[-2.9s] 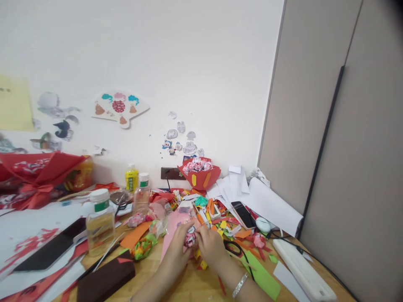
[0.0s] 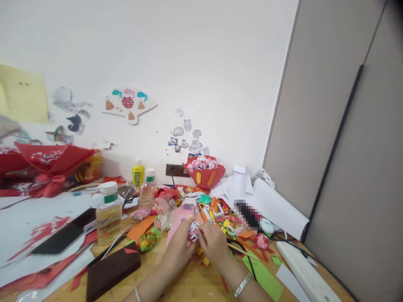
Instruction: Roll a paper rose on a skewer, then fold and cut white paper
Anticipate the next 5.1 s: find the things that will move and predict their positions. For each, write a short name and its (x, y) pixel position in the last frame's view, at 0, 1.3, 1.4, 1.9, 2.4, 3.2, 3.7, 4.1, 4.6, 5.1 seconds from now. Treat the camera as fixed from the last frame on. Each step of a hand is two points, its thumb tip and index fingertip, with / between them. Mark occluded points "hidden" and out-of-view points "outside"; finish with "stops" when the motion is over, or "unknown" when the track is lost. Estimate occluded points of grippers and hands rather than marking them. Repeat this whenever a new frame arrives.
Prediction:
right hand: (200, 231)/(198, 233) (200, 232)/(198, 236) (200, 232)/(198, 236) (200, 232)/(198, 236) (200, 231)/(198, 237) (200, 232)/(197, 233) (200, 230)/(199, 234) (200, 230)/(199, 234) (199, 227)/(202, 225) (202, 227)/(201, 229)

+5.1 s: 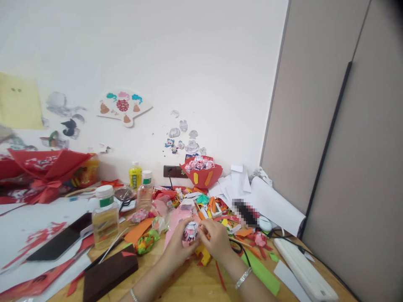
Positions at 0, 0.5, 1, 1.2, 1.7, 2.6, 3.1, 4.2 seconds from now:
left hand: (196, 237)/(194, 221) (197, 240)/(198, 222) (197, 240)/(201, 227) (196, 240)/(199, 225) (196, 240)/(200, 225) (192, 238)/(196, 220) stops

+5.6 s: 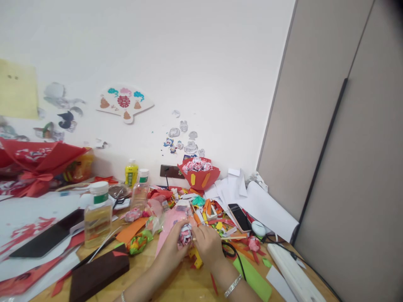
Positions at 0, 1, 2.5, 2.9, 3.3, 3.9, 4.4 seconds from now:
wooden skewer: (219, 239) (219, 239) (219, 238) (220, 239) (218, 239) (235, 228) (207, 230)
left hand: (188, 240)/(191, 221) (194, 238)/(194, 223) (195, 238)/(188, 218) (193, 241)/(188, 219) (191, 246)/(193, 225) (192, 248)/(195, 229) (191, 246)/(196, 229)
right hand: (195, 231)/(191, 225) (197, 232)/(194, 232) (196, 232)/(195, 232) (198, 230)/(195, 232) (196, 231)/(193, 233) (229, 222)/(233, 220) (205, 220)/(201, 218)

